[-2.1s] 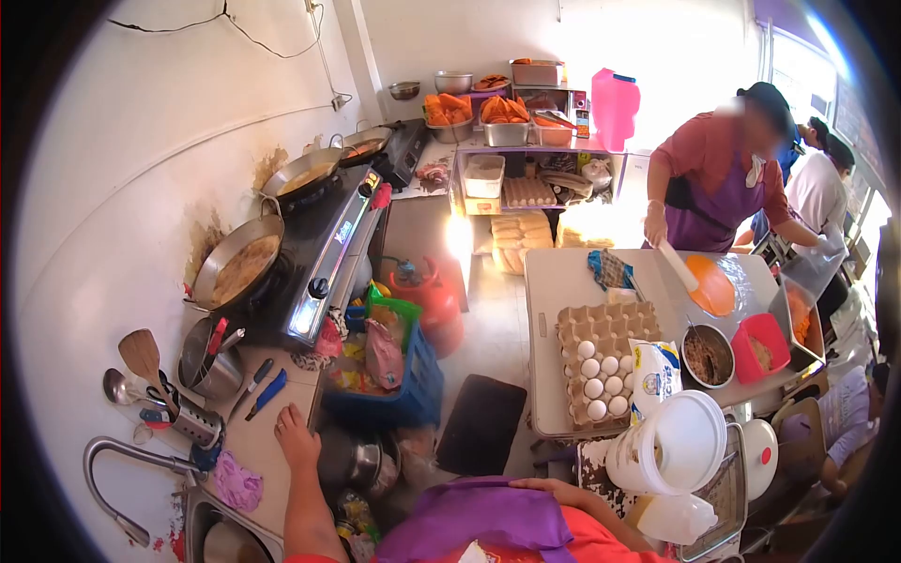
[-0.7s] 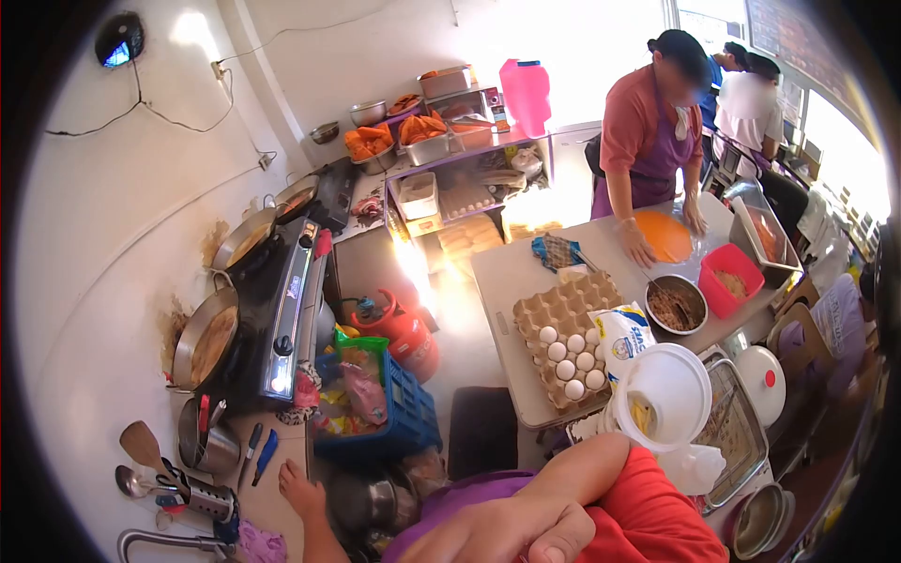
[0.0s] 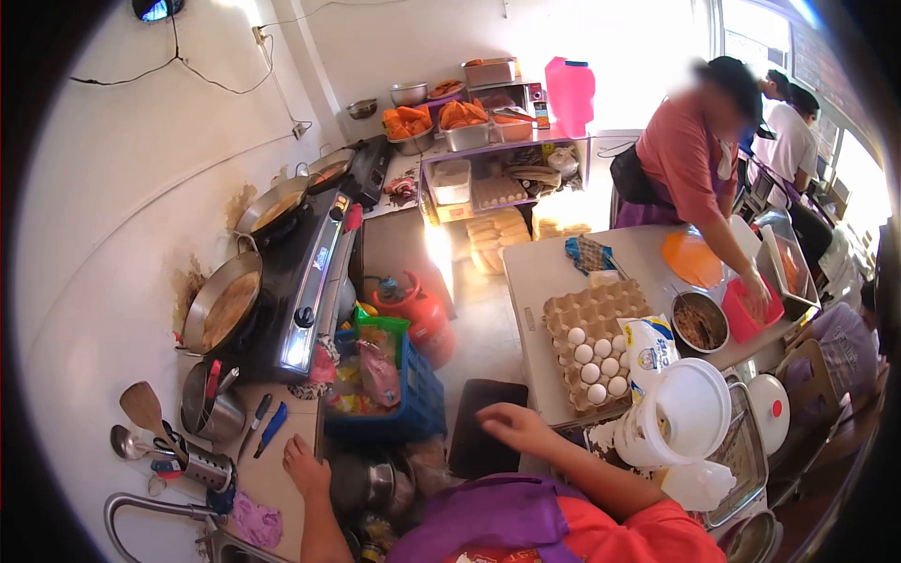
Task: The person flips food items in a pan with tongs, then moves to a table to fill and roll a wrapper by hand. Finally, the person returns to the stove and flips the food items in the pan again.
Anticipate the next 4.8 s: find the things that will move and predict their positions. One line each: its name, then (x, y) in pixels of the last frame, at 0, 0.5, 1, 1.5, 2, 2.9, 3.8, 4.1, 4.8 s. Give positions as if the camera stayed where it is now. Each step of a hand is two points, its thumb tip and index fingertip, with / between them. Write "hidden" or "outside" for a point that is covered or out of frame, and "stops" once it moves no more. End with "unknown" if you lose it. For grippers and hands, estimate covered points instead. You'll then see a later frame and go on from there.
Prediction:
right hand: (488, 431)/(481, 418) (552, 425)/(552, 418) (549, 443)/(549, 438) (546, 447)/(548, 441) (547, 449)/(554, 440) (548, 446)/(553, 439) (554, 450)/(557, 439) stops

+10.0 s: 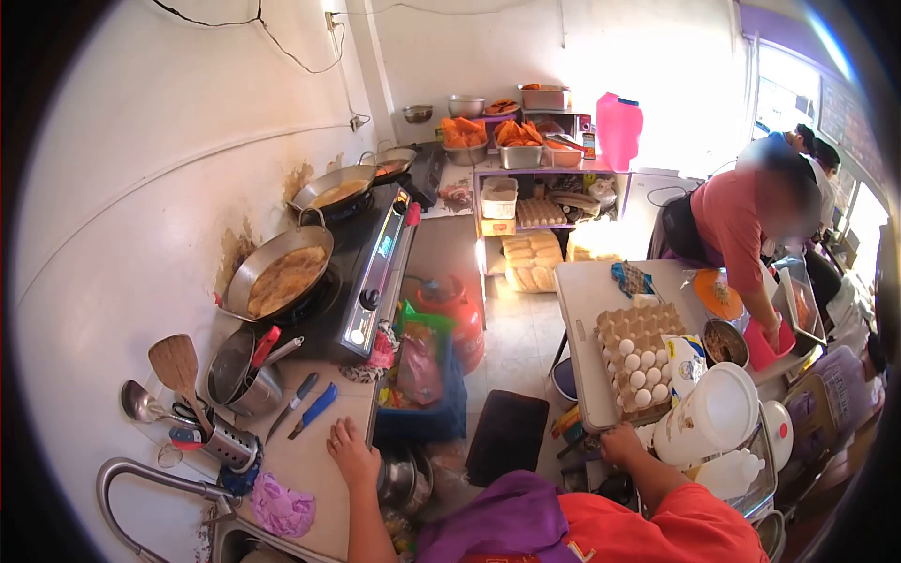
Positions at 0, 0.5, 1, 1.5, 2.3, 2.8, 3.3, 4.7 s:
red-handled metal tongs: (260, 355) (260, 355) (260, 355) (260, 355) (260, 355) (260, 355) (260, 355) (219, 337)
right hand: (603, 449)/(607, 445) (602, 450)/(607, 445) (603, 449)/(608, 444) (603, 449)/(607, 444) (603, 448)/(608, 444) (601, 448)/(608, 444) (325, 394)/(307, 379) (231, 327)/(247, 292)

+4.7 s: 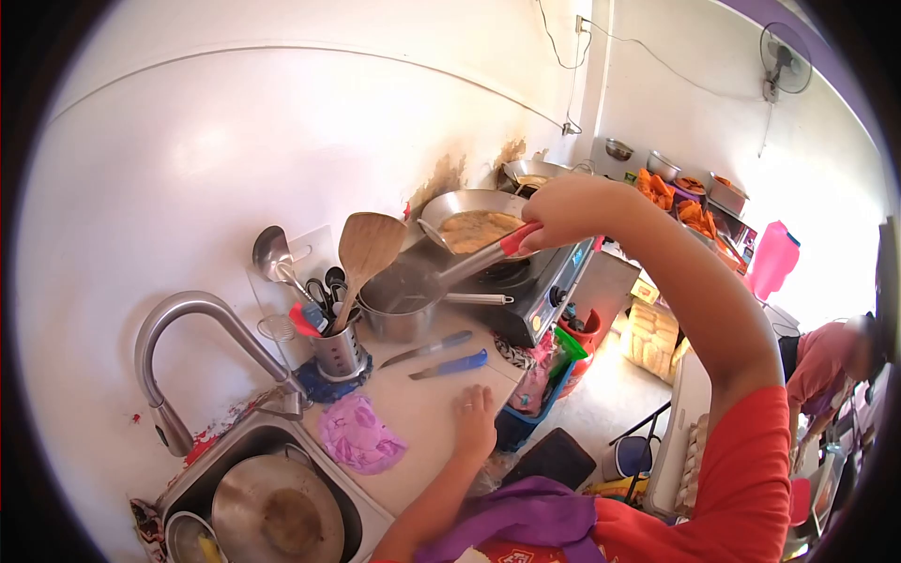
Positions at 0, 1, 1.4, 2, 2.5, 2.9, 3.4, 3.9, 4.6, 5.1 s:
red-handled metal tongs: (486, 256) (566, 211) (552, 222) (554, 221) (545, 218) (546, 226) (554, 229) (556, 227) (578, 202) (563, 209)
left hand: (489, 422)/(486, 389) (505, 423)/(508, 398) stops
right hand: (521, 257)/(540, 235) (593, 227)/(593, 211) (578, 219)/(574, 210) (584, 229)/(572, 213) (577, 226)/(566, 210) (582, 234)/(570, 221) (588, 237)/(576, 222) (591, 228)/(581, 215) (615, 202)/(602, 190) (593, 205)/(584, 198)

